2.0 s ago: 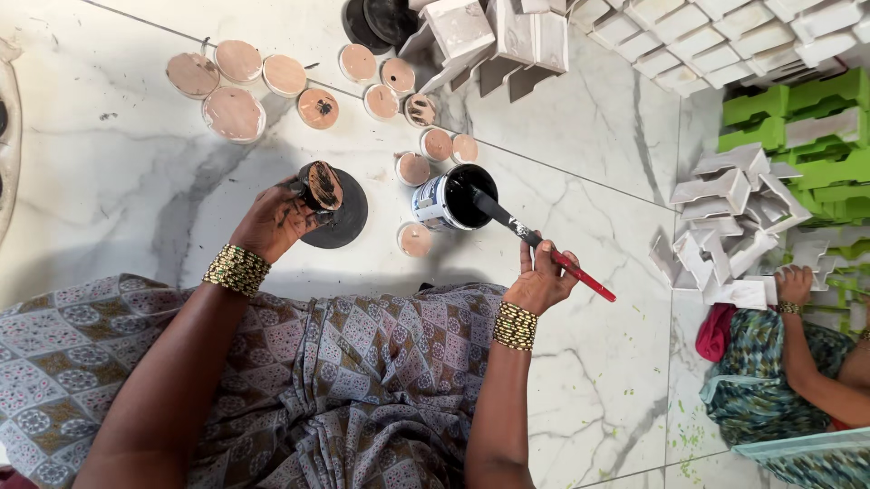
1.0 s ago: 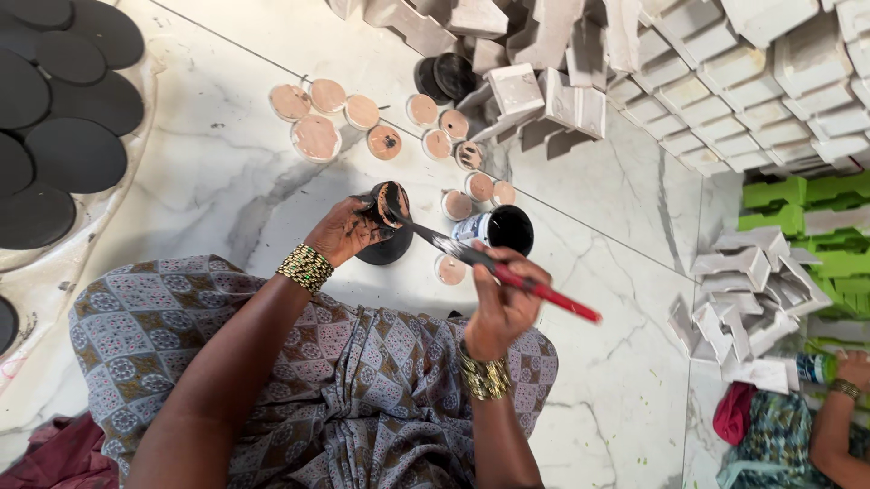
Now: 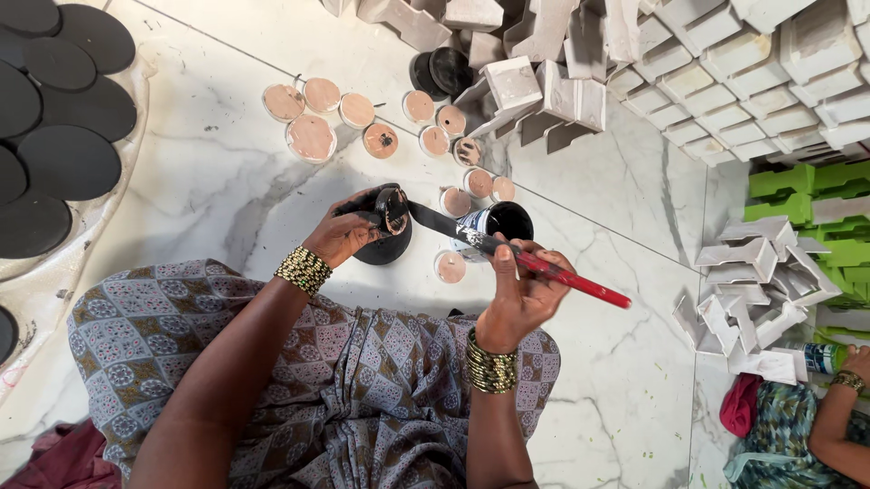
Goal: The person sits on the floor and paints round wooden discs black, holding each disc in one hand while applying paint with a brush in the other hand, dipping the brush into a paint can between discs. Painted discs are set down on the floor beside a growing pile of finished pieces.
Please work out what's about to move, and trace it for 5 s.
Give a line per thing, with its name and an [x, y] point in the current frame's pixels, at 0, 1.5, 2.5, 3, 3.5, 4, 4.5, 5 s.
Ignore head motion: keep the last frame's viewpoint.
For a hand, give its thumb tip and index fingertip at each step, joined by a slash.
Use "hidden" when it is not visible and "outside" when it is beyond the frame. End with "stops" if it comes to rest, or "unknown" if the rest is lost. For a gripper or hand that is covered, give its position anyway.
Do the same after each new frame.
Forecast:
red-handled paintbrush: [517, 255] [505, 259] [512, 260] [526, 252] [555, 268] [567, 284] [532, 260] [504, 249]
round wooden disc, mostly black: [391, 209] [390, 213] [385, 205] [384, 206] [366, 216] [367, 217] [383, 203] [390, 202]
left hand: [369, 222]/[386, 191] [366, 208]/[383, 198] [365, 209]/[379, 188] [359, 205]/[373, 188] [342, 217]/[366, 201] [343, 218]/[366, 205] [359, 203]/[375, 186] [369, 198]/[383, 184]
right hand: [499, 249]/[539, 251] [478, 256]/[513, 254] [491, 256]/[528, 254] [522, 253]/[557, 253] [539, 259]/[568, 263] [552, 275]/[579, 281] [551, 267]/[569, 266] [484, 243]/[527, 239]

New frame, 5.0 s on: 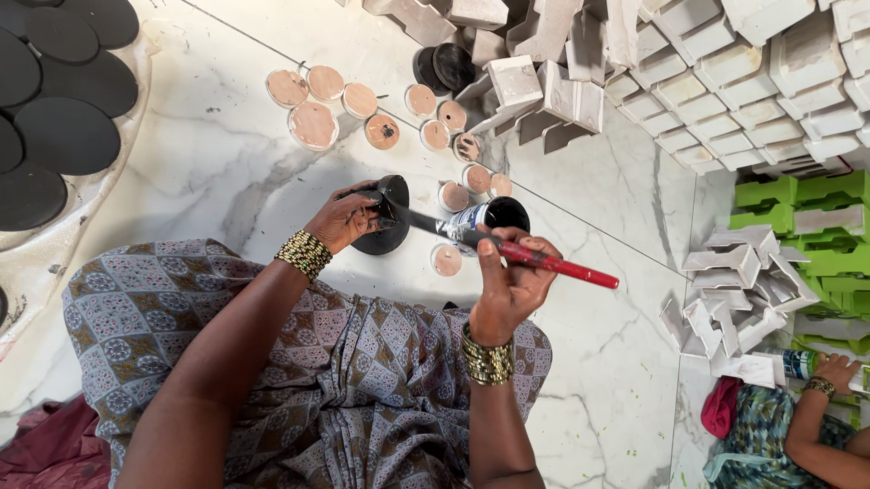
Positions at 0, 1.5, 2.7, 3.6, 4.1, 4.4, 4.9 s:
red-handled paintbrush: [506, 249] [500, 247] [516, 248] [503, 235] [491, 237] [506, 241] [493, 224]
round wooden disc, mostly black: [391, 200] [377, 189] [382, 196] [385, 203] [383, 205] [379, 194] [374, 187]
left hand: [371, 195]/[385, 181] [354, 189]/[376, 178] [355, 192]/[374, 181] [358, 199]/[380, 185] [356, 199]/[380, 185] [351, 193]/[374, 180] [346, 184]/[371, 171]
right hand: [486, 242]/[528, 239] [487, 238]/[525, 234] [503, 242]/[544, 244] [479, 228]/[520, 230] [470, 233]/[511, 232] [485, 237]/[524, 234] [476, 217]/[514, 216]

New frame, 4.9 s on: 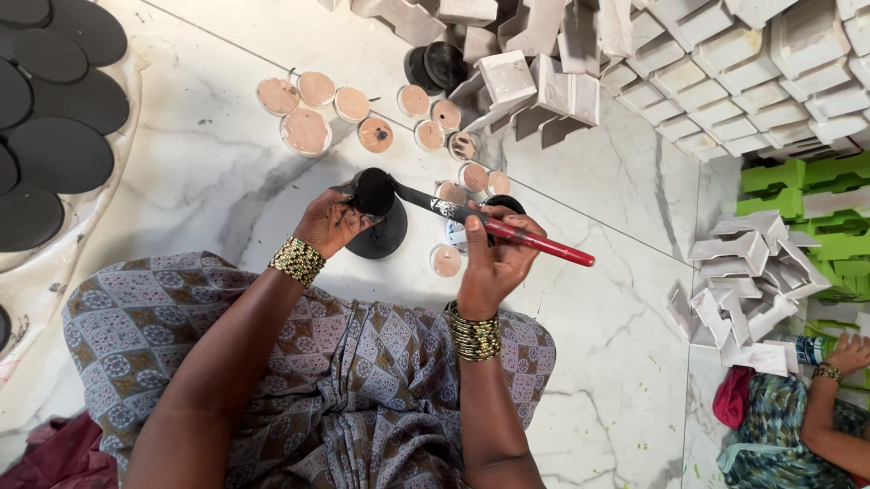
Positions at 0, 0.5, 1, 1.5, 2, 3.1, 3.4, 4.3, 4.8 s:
red-handled paintbrush: [491, 225] [467, 230] [460, 240] [484, 246] [458, 239] [480, 239] [496, 249] [526, 236] [509, 243]
round wooden disc, mostly black: [372, 192] [356, 181] [358, 178] [358, 178] [355, 185] [363, 187] [371, 193] [399, 215] [394, 208]
left hand: [345, 190]/[369, 176] [341, 178]/[344, 178] [343, 175]/[344, 177] [341, 176]/[344, 177] [341, 178]/[345, 180] [344, 180]/[355, 182] [368, 190]/[370, 176] [397, 249]/[404, 192] [389, 240]/[390, 184]
right hand: [473, 219]/[511, 216] [459, 228]/[491, 231] [441, 233]/[481, 238] [471, 240]/[506, 246] [446, 236]/[482, 241] [471, 239]/[506, 243] [492, 244]/[526, 247] [499, 234]/[545, 228] [482, 239]/[523, 234]

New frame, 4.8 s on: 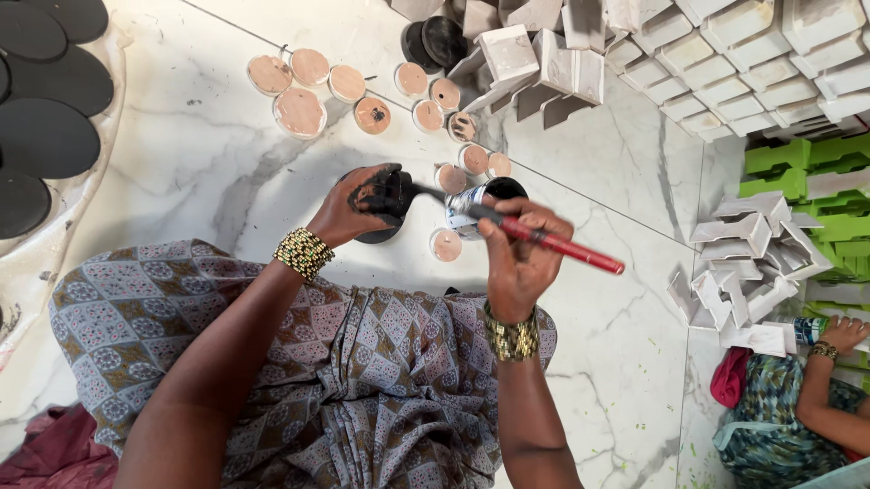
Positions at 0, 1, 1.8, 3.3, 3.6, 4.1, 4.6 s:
red-handled paintbrush: [513, 227] [526, 242] [503, 235] [508, 223] [496, 238] [466, 231] [458, 257]
round wooden disc, mostly black: [393, 192] [380, 205] [382, 204] [361, 158] [345, 171] [361, 202] [361, 208]
left hand: [388, 224]/[389, 166] [381, 242]/[363, 152] [385, 234]/[354, 141] [333, 163]/[356, 156] [361, 193]/[353, 158] [371, 214]/[347, 154] [320, 159]/[334, 160]
right hand: [485, 223]/[527, 218] [503, 239]/[545, 237] [470, 230]/[503, 225] [492, 221]/[531, 221] [480, 238]/[517, 237] [449, 230]/[476, 225] [437, 260]/[452, 256]

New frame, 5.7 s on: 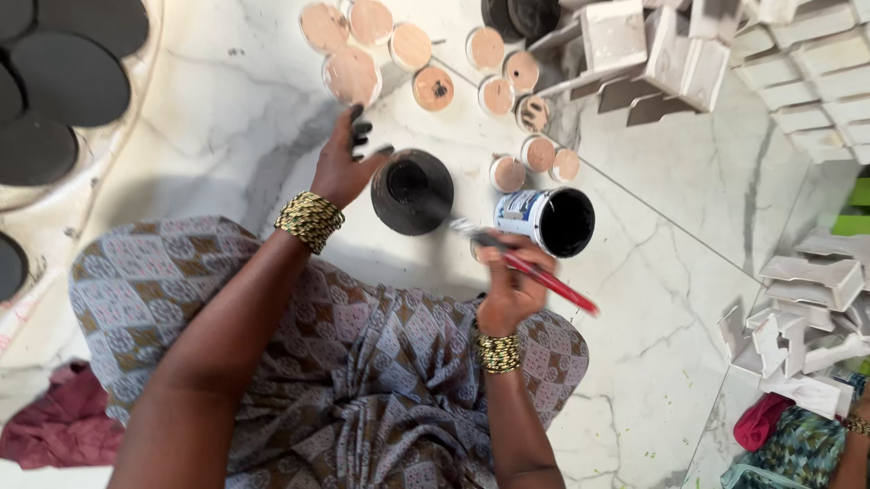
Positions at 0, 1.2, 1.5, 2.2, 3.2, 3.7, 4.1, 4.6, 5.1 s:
red-handled paintbrush: [508, 258] [561, 275] [553, 267] [579, 237] [541, 244] [510, 239] [515, 243] [498, 240] [496, 230]
round wooden disc, mostly black: [405, 181] [413, 161] [416, 153] [416, 148] [375, 105] [58, 44] outside outside hidden
left hand: [388, 156]/[359, 100] [401, 168]/[399, 107] [385, 143]/[412, 132] [381, 137]/[417, 115] [355, 108]/[378, 101] [121, 76]/[110, 48] outside outside outside
right hand: [489, 248]/[518, 250] [548, 271]/[582, 285] [538, 262]/[578, 272] [577, 231]/[616, 241] [525, 231]/[559, 238] [497, 228]/[526, 235] [504, 234]/[533, 241] [499, 252]/[507, 238] [495, 228]/[527, 238]

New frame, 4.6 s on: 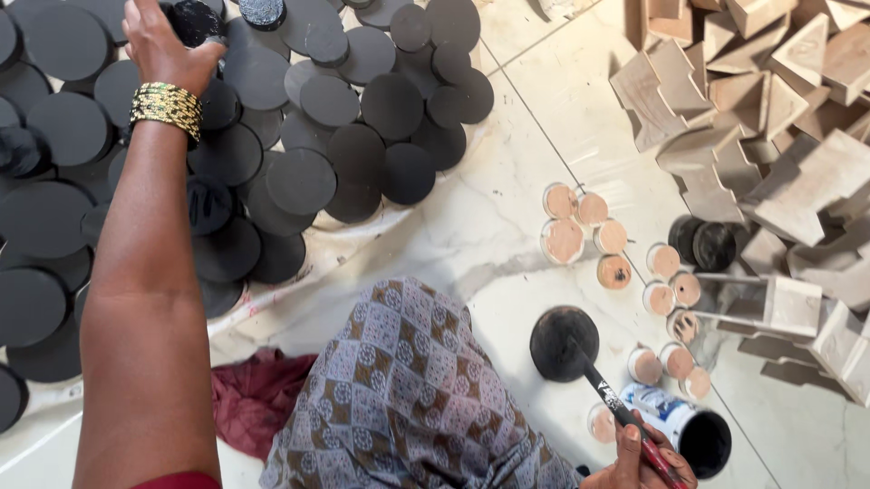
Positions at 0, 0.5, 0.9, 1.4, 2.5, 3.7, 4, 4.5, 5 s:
red-handled paintbrush: [629, 422] [626, 411] [723, 466] [672, 458] [674, 451] outside [722, 477] [698, 474] outside
round wooden disc with black smudge: [614, 272] [614, 272] [614, 272] [614, 272] [610, 257] [574, 304] [596, 329] [588, 327] [595, 335]
left hand: [216, 43]/outside outside [450, 163]/[484, 172] [570, 259]/[604, 236] [560, 255]/[596, 216] [543, 305]/[552, 265] [555, 338]/[578, 289] [548, 336]/[567, 292] [549, 338]/[583, 296]
right hand: [627, 434]/[639, 424] [629, 410]/[655, 434] [713, 460]/outside [664, 453]/[690, 481] [668, 448]/[691, 471] outside [707, 455]/[738, 477] [680, 449]/[705, 470] outside

